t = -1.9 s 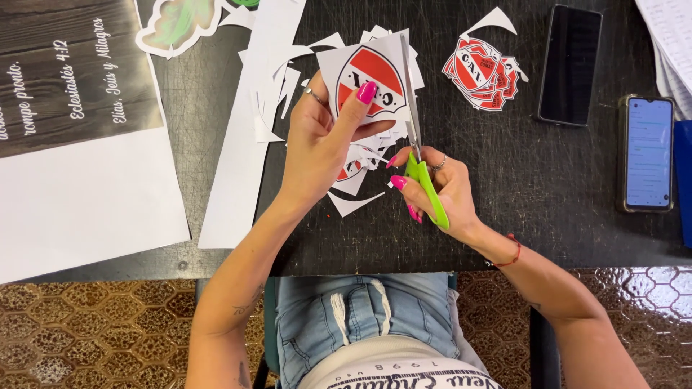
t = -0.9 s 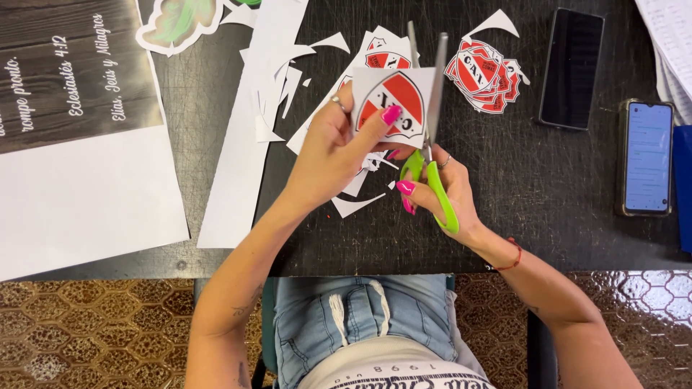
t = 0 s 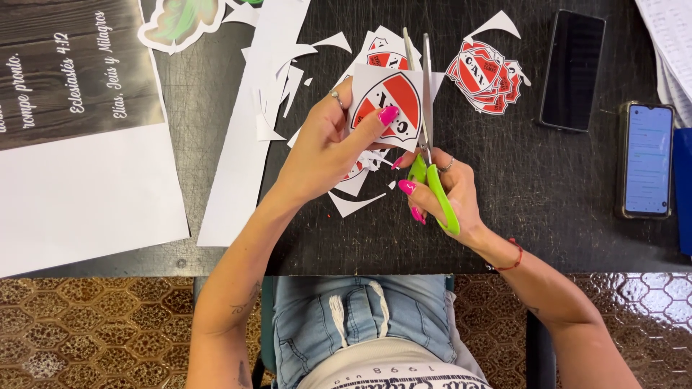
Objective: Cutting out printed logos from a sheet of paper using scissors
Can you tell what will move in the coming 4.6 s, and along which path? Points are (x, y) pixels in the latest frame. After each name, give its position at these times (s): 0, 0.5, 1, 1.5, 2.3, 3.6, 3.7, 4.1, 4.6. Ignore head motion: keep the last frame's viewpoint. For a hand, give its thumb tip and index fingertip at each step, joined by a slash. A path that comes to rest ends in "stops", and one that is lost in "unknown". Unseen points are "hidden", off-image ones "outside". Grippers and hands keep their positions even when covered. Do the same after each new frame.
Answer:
green-handled scissors: (426, 153) (423, 158) (418, 162) (413, 167) (405, 171) (488, 112) (492, 109) (417, 152) (425, 148)
red shield paper logo: (388, 108) (383, 110) (372, 113) (360, 119) (345, 127) (402, 130) (398, 120) (387, 102) (389, 105)
left hand: (388, 115)/(397, 94) (385, 116)/(396, 101) (377, 118)/(385, 110) (364, 124)/(365, 128) (349, 131)/(355, 128) (414, 141)/(393, 104) (405, 133)/(392, 114) (394, 113)/(387, 95) (394, 117)/(391, 94)
right hand: (401, 182)/(401, 168) (402, 186)/(401, 176) (400, 191)/(399, 183) (395, 194)/(393, 190) (389, 201)/(391, 195) (437, 133)/(465, 107) (441, 133)/(461, 108) (394, 191)/(395, 158) (404, 184)/(403, 150)

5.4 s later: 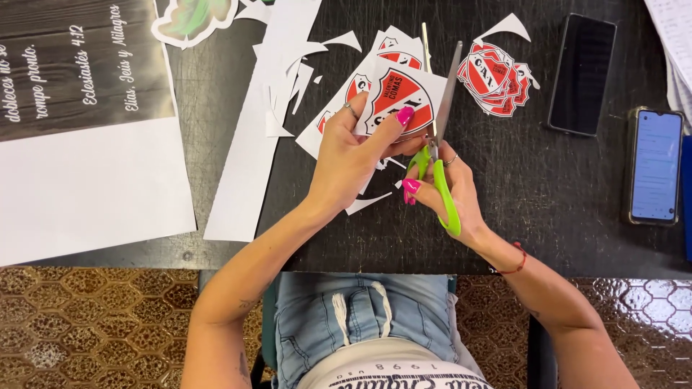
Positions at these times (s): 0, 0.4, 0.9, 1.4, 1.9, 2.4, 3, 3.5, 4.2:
green-handled scissors: (434, 147) (435, 147) (436, 147) (435, 150) (433, 152) (431, 156) (428, 160) (426, 163) (430, 158)
red shield paper logo: (399, 104) (401, 103) (400, 101) (392, 100) (388, 100) (383, 104) (369, 109) (362, 112) (371, 97)
left hand: (405, 117)/(403, 98) (406, 119)/(404, 100) (402, 114)/(403, 94) (402, 114)/(404, 92) (399, 116)/(404, 92) (388, 118)/(396, 110) (379, 122)/(387, 113) (368, 132)/(381, 114) (371, 106)/(361, 103)
right hand: (411, 182)/(414, 156) (412, 182)/(415, 158) (415, 181)/(414, 164) (415, 182)/(412, 169) (413, 188)/(411, 174) (411, 188)/(412, 181) (410, 192)/(411, 186) (411, 197)/(408, 183) (410, 192)/(410, 181)

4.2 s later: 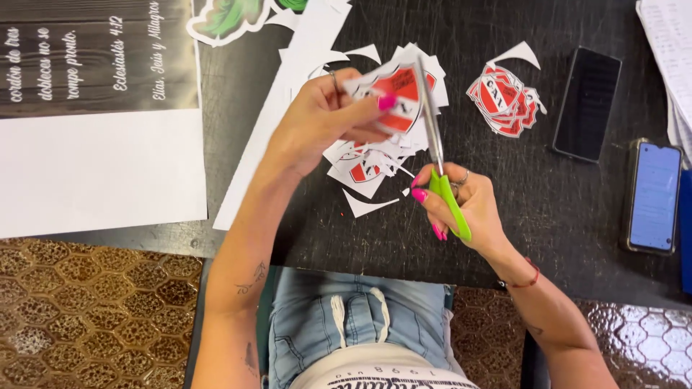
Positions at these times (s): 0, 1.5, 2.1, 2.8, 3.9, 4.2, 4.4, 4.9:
green-handled scissors: (438, 165) (460, 154) (459, 152) (455, 152) (434, 165) stops
red shield paper logo: (390, 99) (429, 119) (427, 119) (423, 117) (385, 114) (389, 125) stops
left hand: (389, 107)/(380, 105) (427, 130)/(426, 135) (422, 133)/(421, 138) (422, 129)/(422, 135) (392, 123)/(388, 118) (394, 146)/(397, 133) stops
right hand: (417, 196)/(417, 185) (430, 178)/(436, 166) (431, 179)/(434, 166) (431, 180)/(433, 168) (417, 201)/(412, 181) (428, 211)/(417, 184) stops

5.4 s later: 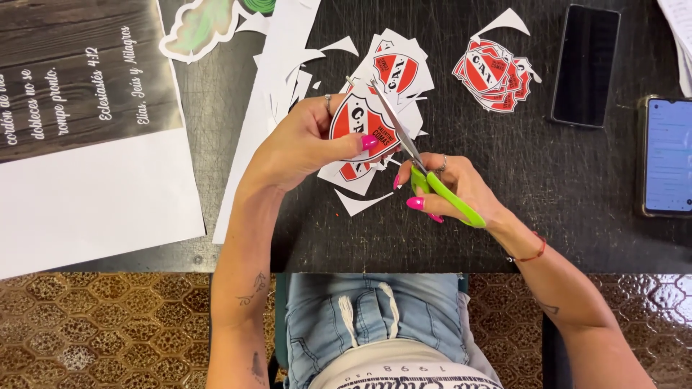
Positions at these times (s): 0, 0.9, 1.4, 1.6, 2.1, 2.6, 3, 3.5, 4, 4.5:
green-handled scissors: (417, 161) (427, 150) (419, 148) (412, 155) (408, 160) (409, 160) (407, 164) (412, 160) (418, 154) (419, 150)
red shield paper logo: (363, 128) (388, 116) (381, 97) (360, 104) (357, 128) (356, 129) (358, 129) (365, 125) (377, 122) (384, 118)
left hand: (372, 147)/(375, 131) (401, 126)/(400, 110) (389, 101)/(384, 88) (373, 116)/(367, 103) (369, 146)/(370, 134) (367, 145)/(369, 133) (371, 146)/(372, 135) (381, 142)/(383, 128) (394, 130)/(391, 122) (395, 126)/(392, 119)
right hand: (413, 203)/(403, 182) (408, 185)/(403, 170) (401, 178)/(398, 165) (406, 196)/(397, 171) (407, 200)/(397, 176) (409, 201)/(399, 177) (401, 204)/(393, 182) (402, 199)/(395, 178) (403, 190)/(395, 175) (402, 184)/(398, 169)

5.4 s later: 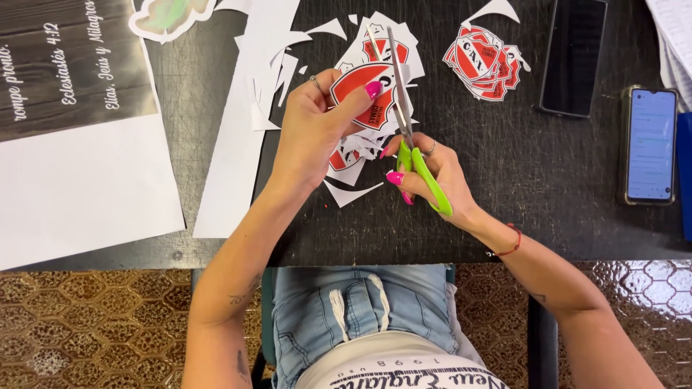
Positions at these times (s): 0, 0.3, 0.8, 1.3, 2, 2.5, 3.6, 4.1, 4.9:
green-handled scissors: (409, 138) (410, 138) (412, 139) (417, 138) (420, 137) (423, 143) (422, 140) (413, 140) (412, 138)
red shield paper logo: (363, 95) (367, 96) (369, 100) (380, 103) (391, 109) (399, 114) (401, 116) (377, 99) (382, 99)
left hand: (372, 90)/(368, 87) (375, 91)/(374, 85) (387, 91)/(381, 91) (398, 99)/(390, 105) (411, 105)/(399, 115) (412, 112)/(400, 125) (419, 117)/(414, 121) (387, 92)/(378, 92) (390, 91)/(383, 93)

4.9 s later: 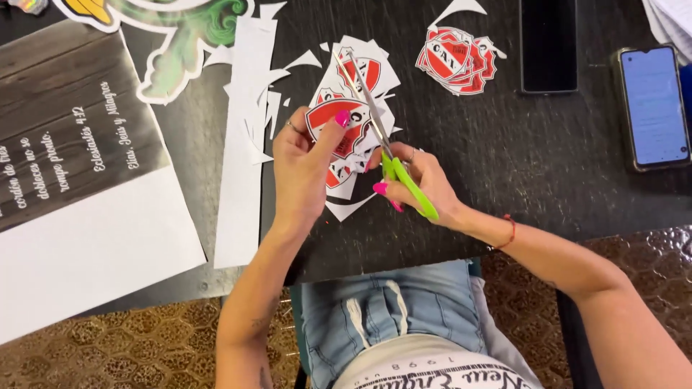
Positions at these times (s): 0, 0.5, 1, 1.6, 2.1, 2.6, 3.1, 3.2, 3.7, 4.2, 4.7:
green-handled scissors: (387, 150) (391, 149) (396, 149) (394, 149) (395, 149) (380, 145) (411, 144) (418, 140) (449, 123) (364, 117) (367, 121)
red shield paper logo: (339, 125) (349, 129) (358, 133) (359, 134) (362, 135) (329, 113) (471, 54) stops
red shield logo on white paper square: (360, 75) (360, 75) (360, 75) (360, 75) (360, 75) (360, 75) (360, 75) (377, 58) (362, 37) (310, 64) (314, 75)
left hand: (345, 118)/(340, 120) (352, 120)/(350, 117) (360, 125)/(355, 128) (362, 132)/(356, 136) (363, 131)/(358, 136) (332, 106)/(331, 114) (367, 42)/(355, 28) (376, 80)/(345, 47) (369, 43)/(346, 14) (304, 81)/(303, 68) (291, 92)/(295, 81)
right hand: (375, 189)/(372, 166) (379, 189)/(372, 172) (382, 186)/(375, 170) (382, 187)/(377, 170) (381, 186)/(376, 171) (374, 171)/(361, 169) (407, 170)/(386, 168) (411, 172)/(390, 167) (417, 154)/(415, 138) (353, 165)/(346, 133) (352, 163)/(354, 138)

